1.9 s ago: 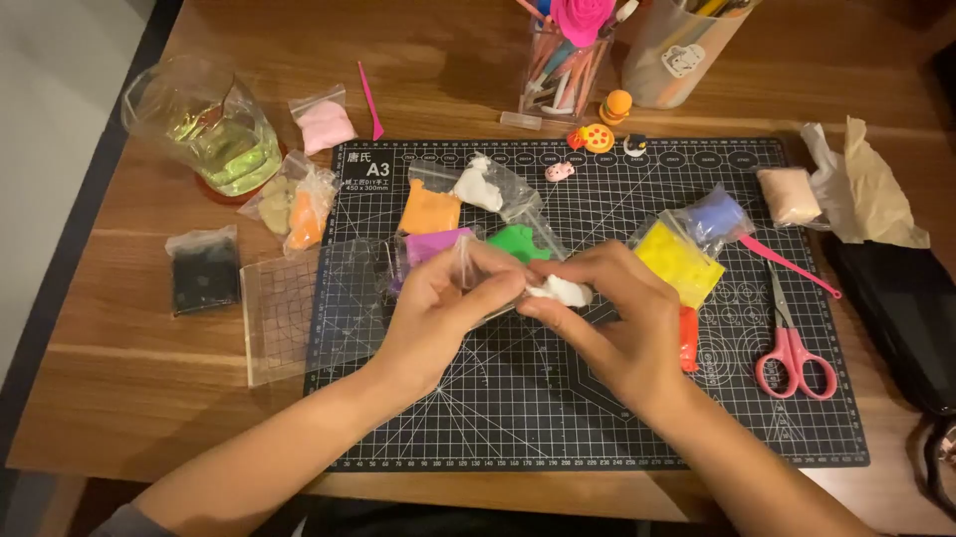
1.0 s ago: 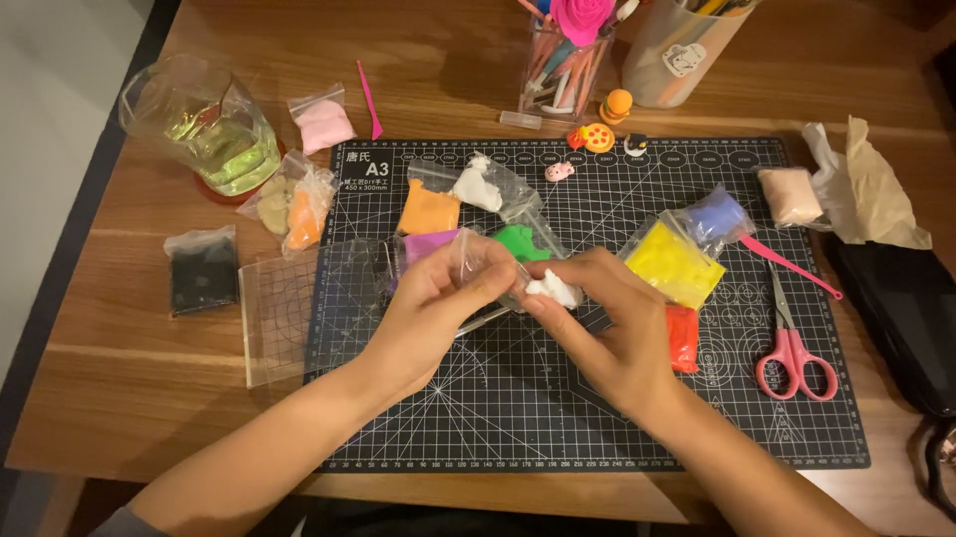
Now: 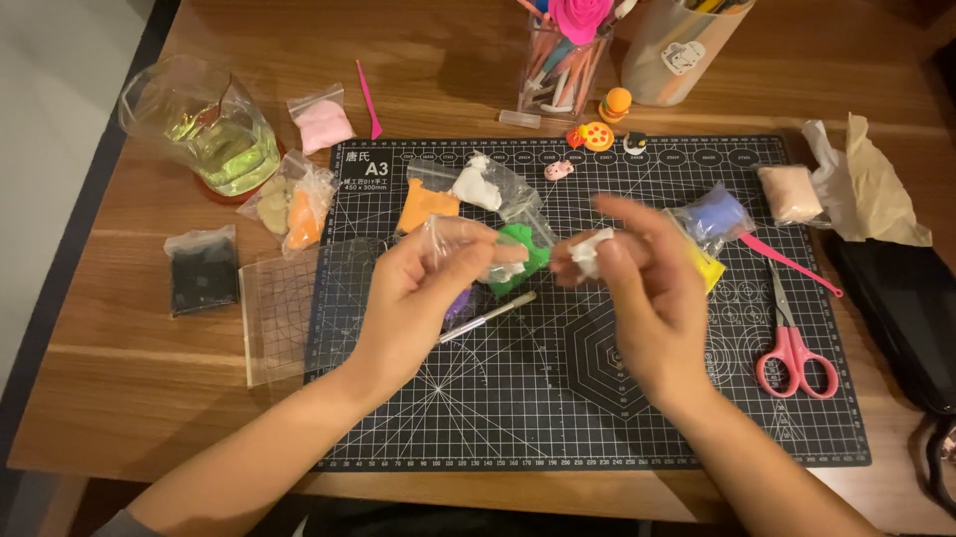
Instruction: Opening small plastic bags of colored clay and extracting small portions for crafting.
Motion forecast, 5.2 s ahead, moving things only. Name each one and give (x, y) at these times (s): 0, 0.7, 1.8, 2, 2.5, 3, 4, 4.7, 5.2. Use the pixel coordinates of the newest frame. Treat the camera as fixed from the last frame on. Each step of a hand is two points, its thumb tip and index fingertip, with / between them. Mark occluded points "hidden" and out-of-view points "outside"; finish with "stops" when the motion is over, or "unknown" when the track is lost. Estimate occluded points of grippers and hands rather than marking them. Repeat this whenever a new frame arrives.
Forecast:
lump of white clay: (590, 251) (587, 242) (676, 196) (588, 257) (568, 262) (629, 240) (672, 238) (687, 236) (536, 291)
small empty clear plastic bag: (478, 254) (515, 257) (513, 248) (520, 255) (504, 248) (509, 238) (501, 220) (506, 248) (510, 266)
left hand: (483, 249)/(499, 244) (488, 249)/(534, 227) (476, 246)/(520, 215) (488, 253)/(531, 225) (474, 238)/(518, 214) (473, 236)/(509, 200) (470, 229)/(496, 180) (486, 251)/(523, 210) (504, 268)/(539, 241)
right hand: (607, 248)/(597, 203) (586, 243)/(587, 241) (689, 199)/(682, 169) (578, 265)/(582, 255) (581, 267)/(587, 260) (647, 236)/(654, 240) (677, 237)/(691, 232) (698, 231)/(697, 228) (548, 295)/(541, 286)

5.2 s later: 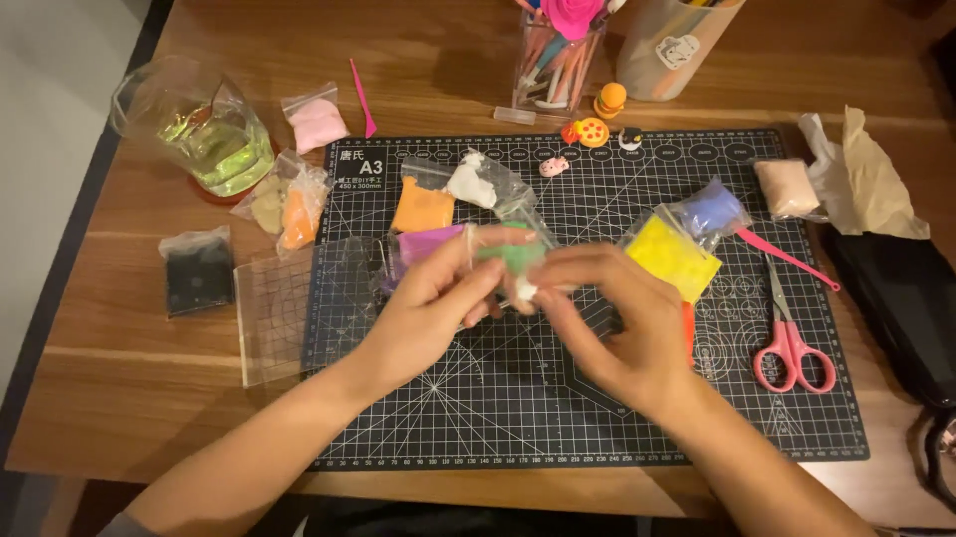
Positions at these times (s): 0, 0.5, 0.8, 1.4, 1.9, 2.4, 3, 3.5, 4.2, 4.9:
lump of white clay: (530, 289) (645, 228) (636, 228) (542, 297) (537, 291) (580, 287) (604, 270) (672, 261) (529, 294) (546, 270)
small empty clear plastic bag: (505, 264) (515, 251) (526, 266) (512, 282) (511, 279) (511, 272) (508, 276) (511, 267) (487, 268) (490, 273)
left hand: (498, 267)/(534, 239) (487, 265)/(532, 281) (507, 300)/(539, 248) (493, 283)/(528, 289) (486, 267)/(532, 260) (492, 266)/(540, 257) (484, 267)/(523, 247) (497, 277)/(527, 248) (492, 272)/(514, 275) (491, 262)/(524, 256)
right hand: (542, 293)/(535, 284) (667, 229)/(661, 222) (656, 233)/(646, 210) (566, 303)/(549, 302) (551, 288)/(545, 282) (591, 298)/(588, 291) (625, 269)/(624, 262) (677, 261)/(697, 250) (516, 306)/(510, 307) (553, 281)/(552, 258)

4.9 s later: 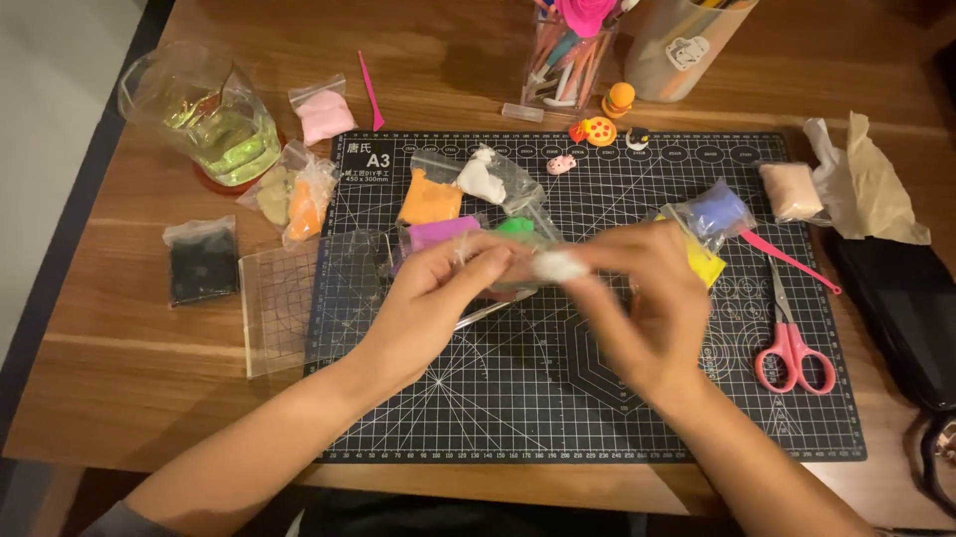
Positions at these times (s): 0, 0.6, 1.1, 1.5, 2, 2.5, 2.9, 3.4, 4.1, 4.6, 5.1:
lump of white clay: (557, 265) (550, 266) (550, 271) (558, 276) (575, 266) (586, 275) (571, 284) (583, 280) (648, 225) (623, 266) (594, 267)
small empty clear plastic bag: (500, 267) (504, 271) (500, 268) (500, 267) (504, 269) (509, 261) (503, 272) (497, 267) (518, 261) (525, 283) (532, 294)
left hand: (502, 256)/(534, 251) (509, 269)/(531, 271) (502, 265)/(531, 259) (502, 267)/(526, 267) (501, 263)/(535, 253) (498, 267)/(536, 247) (512, 284)/(544, 270) (512, 279)/(518, 284) (510, 296)/(560, 282) (524, 315)/(564, 284) (535, 324)/(571, 313)
right hand: (564, 276)/(564, 253) (550, 279)/(553, 255) (562, 280)/(558, 259) (562, 282)/(563, 268) (579, 275)/(579, 265) (588, 279)/(590, 272) (570, 288)/(564, 265) (590, 287)/(584, 273) (653, 237)/(635, 229) (629, 267)/(630, 258) (593, 272)/(593, 255)

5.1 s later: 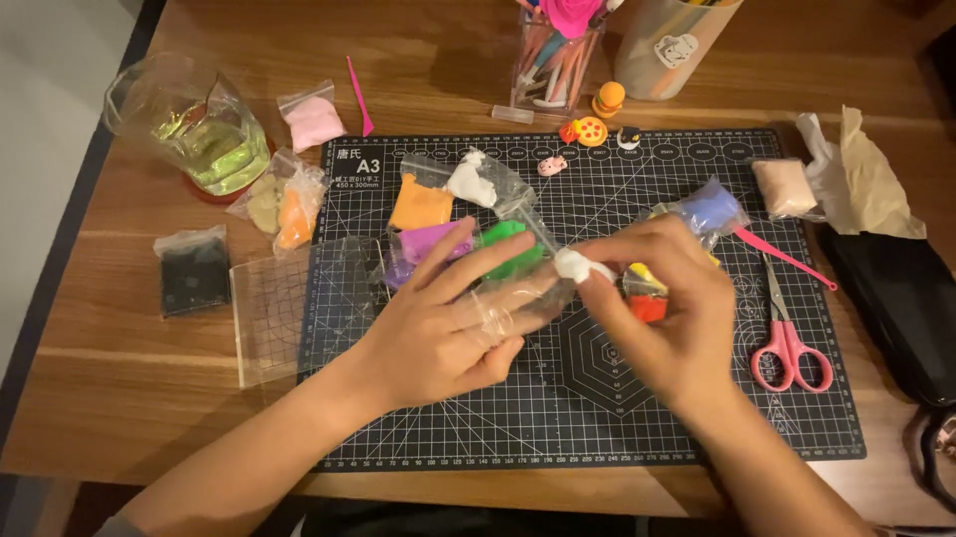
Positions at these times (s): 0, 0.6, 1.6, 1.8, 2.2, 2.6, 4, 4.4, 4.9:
lump of white clay: (580, 267) (651, 221) (643, 268) (577, 283) (586, 250) (569, 249) (608, 251) (543, 267) (645, 241)
small empty clear plastic bag: (520, 295) (527, 294) (559, 322) (533, 313) (536, 302) (527, 304) (513, 241) (498, 251) (509, 249)
left hand: (523, 326)/(559, 314) (535, 347)/(572, 294) (528, 336)/(530, 346) (548, 335)/(564, 322) (533, 306)/(515, 319) (529, 306)/(506, 317) (525, 253)/(497, 255) (522, 239)/(502, 258) (497, 250)/(480, 279)
right hand: (579, 272)/(578, 255) (651, 229)/(638, 219) (640, 273)/(652, 264) (587, 292)/(591, 263) (593, 265)/(598, 247) (577, 264)/(581, 253) (606, 260)/(612, 250) (556, 275)/(557, 265) (645, 244)/(651, 235)

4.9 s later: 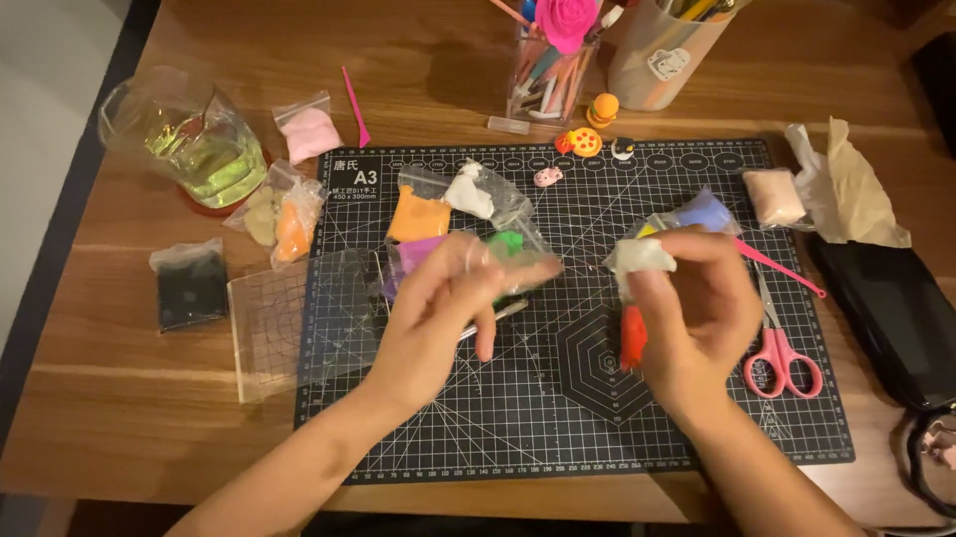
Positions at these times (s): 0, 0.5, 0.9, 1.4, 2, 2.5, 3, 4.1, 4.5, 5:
lump of white clay: (641, 260) (571, 291) (554, 308) (618, 274) (610, 253) (660, 232) (598, 270) (620, 266) (562, 313) (603, 326)
small empty clear plastic bag: (508, 268) (508, 295) (498, 285) (521, 260) (514, 261) (512, 265) (496, 297) (499, 298) (512, 324) (545, 356)
left hand: (496, 270)/(479, 298) (525, 321)/(507, 338) (481, 273)/(488, 285) (494, 260)/(513, 242) (491, 269)/(513, 231) (491, 253)/(503, 249) (474, 253)/(499, 259) (506, 307)/(468, 298) (512, 303)/(521, 313) (527, 381)/(546, 337)
right hand: (641, 263)/(646, 254) (583, 287)/(577, 281) (557, 319)/(552, 294) (607, 275)/(617, 272) (614, 264)/(602, 247) (663, 235)/(653, 223) (597, 296)/(594, 226) (624, 268)/(630, 187) (528, 372)/(508, 276) (544, 376)/(569, 345)

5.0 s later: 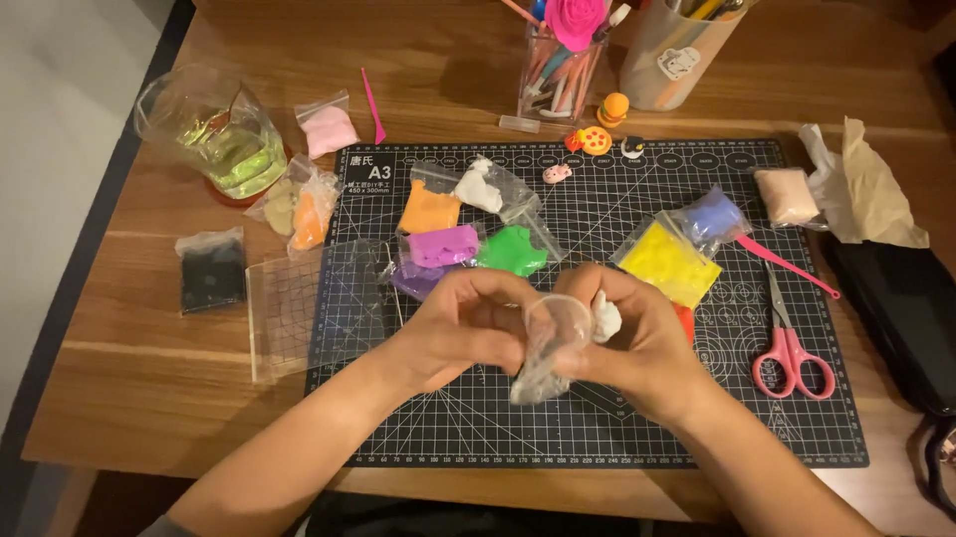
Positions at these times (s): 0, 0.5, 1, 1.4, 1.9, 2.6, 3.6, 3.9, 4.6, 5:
lump of white clay: (605, 316) (606, 284) (583, 388) (575, 398) (620, 390) hidden hidden (595, 276) (561, 248) (537, 257)
small empty clear plastic bag: (548, 346) (557, 281) (526, 339) (520, 362) (562, 331) (572, 329) stops
zip bag of white clay: (493, 188) (493, 188) (493, 188) (493, 188) (493, 188) (534, 193) (517, 275) (499, 286) (503, 273) (509, 264)
left hand: (528, 365)/(549, 325) (562, 310)/(550, 300) (511, 357)/(525, 391) (498, 381)/(510, 384) (516, 375)/(532, 353) (520, 221)/(527, 209) (483, 243)/(487, 203) (491, 279)/(498, 199) (520, 316)/(512, 230) (530, 300)/(513, 225)
right hand: (546, 364)/(572, 335) (558, 260)/(577, 265) (537, 350)/(557, 372) (520, 377)/(535, 371) (632, 394)/(655, 318) (620, 291)/(610, 252) (533, 271)/(521, 236) (530, 270)/(547, 246) (566, 262)/(570, 205) (528, 277)/(547, 236)

